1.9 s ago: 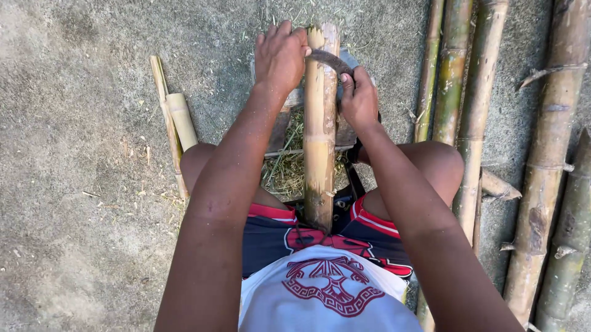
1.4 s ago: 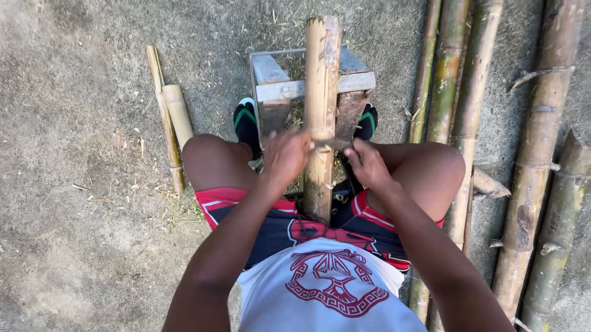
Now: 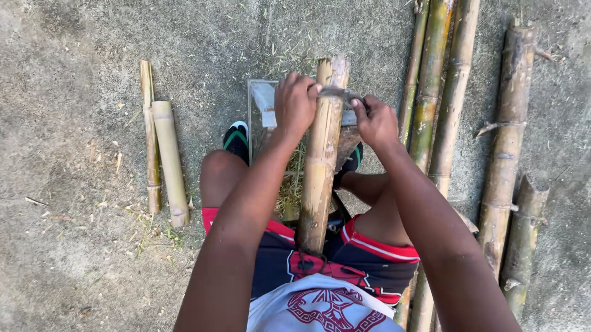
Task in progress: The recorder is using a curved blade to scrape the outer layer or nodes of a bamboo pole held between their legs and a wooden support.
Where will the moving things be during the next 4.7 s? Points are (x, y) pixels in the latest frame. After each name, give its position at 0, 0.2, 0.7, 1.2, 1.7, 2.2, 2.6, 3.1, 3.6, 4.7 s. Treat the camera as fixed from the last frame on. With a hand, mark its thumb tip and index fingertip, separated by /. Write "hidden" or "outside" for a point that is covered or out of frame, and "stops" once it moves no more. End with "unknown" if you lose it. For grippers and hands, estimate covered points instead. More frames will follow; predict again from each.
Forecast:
curved sickle blade: (341, 93) (341, 67) (341, 115) (345, 66) (338, 115) (346, 80) (347, 83) (331, 120) (344, 71) (343, 93)
left hand: (318, 86)/(312, 81) (320, 59)/(316, 63) (313, 103)/(311, 111) (325, 58)/(317, 60) (315, 107)/(305, 109) (320, 71)/(316, 68) (319, 76)/(314, 78) (305, 114)/(299, 115) (322, 64)/(315, 64) (322, 83)/(318, 77)
right hand: (355, 101)/(362, 113) (357, 76)/(361, 90) (352, 124)/(355, 133) (359, 75)/(367, 82) (350, 123)/(357, 125) (360, 88)/(360, 100) (360, 91)/(362, 99) (346, 123)/(352, 137) (357, 81)/(365, 93) (353, 104)/(359, 112)

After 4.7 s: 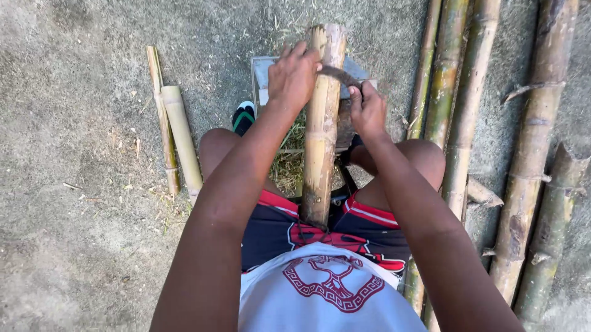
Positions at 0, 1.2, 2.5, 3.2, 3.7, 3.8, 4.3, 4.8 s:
curved sickle blade: (341, 76) (328, 140) (332, 161) (329, 179) (328, 152) (328, 167) (332, 133) (331, 160)
left hand: (317, 66)/(312, 60) (302, 142)/(301, 142) (308, 166)/(308, 158) (305, 181)/(303, 181) (307, 151)/(304, 151) (305, 166)/(303, 165) (303, 130)/(306, 128) (308, 162)/(309, 162)
right hand: (352, 87)/(359, 95) (343, 145)/(353, 148) (340, 170)/(346, 172) (340, 182)/(345, 180) (340, 158)/(348, 160) (339, 168)/(347, 171) (341, 143)/(343, 145) (342, 161)/(345, 163)

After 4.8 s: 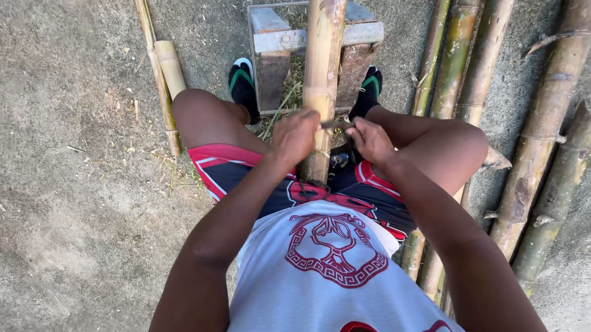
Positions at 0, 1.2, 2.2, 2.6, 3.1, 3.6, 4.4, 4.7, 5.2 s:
curved sickle blade: (337, 124) (334, 107) (337, 80) (337, 86) (340, 114) (404, 57) (402, 37) (369, 40) outside
thick scraped bamboo section: (320, 81) (320, 81) (320, 81) (320, 81) (320, 81) (324, 80) (331, 86) (335, 94) (326, 82)
left hand: (312, 127)/(313, 126) (310, 108)/(308, 108) (313, 73)/(310, 69) (309, 79)/(314, 78) (316, 105)/(315, 110) (337, 161)/(339, 134) (343, 131)/(323, 105) (345, 140)/(334, 121) outside
right hand: (349, 127)/(352, 128) (347, 114)/(355, 116) (347, 89)/(357, 93) (346, 98)/(355, 100) (352, 123)/(353, 127) (409, 88)/(400, 97) (398, 79)/(396, 83) (392, 61)/(385, 73) outside/(376, 13)

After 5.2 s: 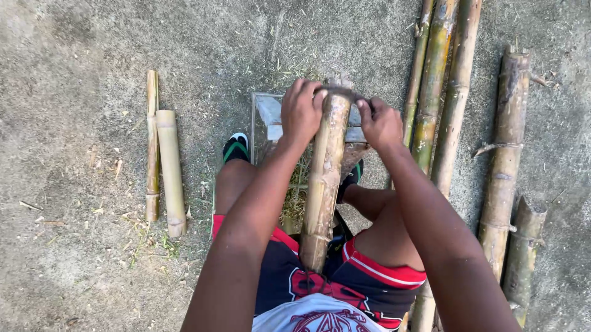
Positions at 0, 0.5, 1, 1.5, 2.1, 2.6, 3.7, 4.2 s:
curved sickle blade: (344, 92) (349, 67) (338, 156) (347, 65) (341, 123) (348, 121) (339, 157) (352, 87)
left hand: (324, 92)/(319, 80) (328, 63)/(320, 64) (317, 155)/(312, 156) (327, 62)/(320, 65) (319, 118)/(311, 120) (323, 120)/(320, 118) (314, 156)/(311, 157) (329, 87)/(328, 81)
right hand: (360, 103)/(368, 116) (361, 73)/(370, 86) (351, 164)/(359, 168) (360, 74)/(369, 82) (350, 132)/(361, 140) (356, 128)/(365, 131) (351, 168)/(353, 166) (365, 96)/(367, 108)

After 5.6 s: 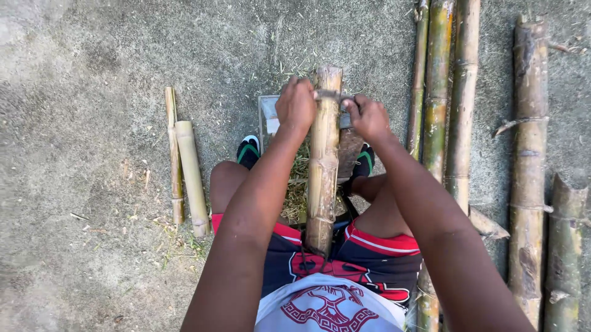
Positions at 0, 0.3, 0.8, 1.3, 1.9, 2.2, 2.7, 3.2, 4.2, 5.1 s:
curved sickle blade: (333, 95) (335, 70) (335, 122) (334, 130) (327, 78) (326, 106) (325, 161) (328, 145) (323, 156) (326, 165)
left hand: (317, 102)/(310, 94) (311, 70)/(310, 66) (316, 123)/(308, 124) (311, 134)/(307, 131) (307, 79)/(301, 80) (307, 108)/(299, 107) (304, 163)/(299, 163) (308, 144)/(304, 145) (301, 160)/(300, 160) (305, 165)/(299, 165)
right hand: (344, 101)/(353, 109) (346, 77)/(355, 84) (346, 127)/(354, 136) (345, 137)/(350, 138) (337, 83)/(349, 87) (337, 112)/(347, 113) (338, 167)/(346, 167) (339, 152)/(347, 150) (335, 163)/(342, 159) (337, 172)/(343, 164)

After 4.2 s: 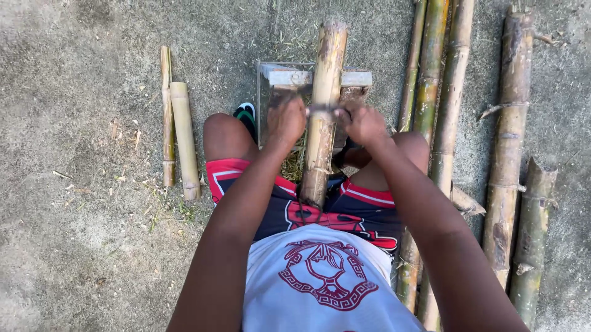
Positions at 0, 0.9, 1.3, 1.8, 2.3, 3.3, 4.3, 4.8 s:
curved sickle blade: (324, 108) (328, 115) (327, 157) (330, 117) (328, 152) (331, 109) (331, 142) (328, 116)
left hand: (303, 111)/(302, 112) (307, 114)/(302, 114) (309, 159)/(301, 159) (313, 116)/(305, 116) (311, 154)/(304, 156) (314, 104)/(309, 102) (316, 135)/(312, 132) (313, 109)/(306, 108)
right hand: (336, 114)/(343, 114) (338, 121)/(344, 115) (338, 160)/(343, 158) (341, 123)/(349, 126) (340, 158)/(349, 159) (340, 118)/(347, 124) (340, 151)/(348, 159) (338, 124)/(345, 130)

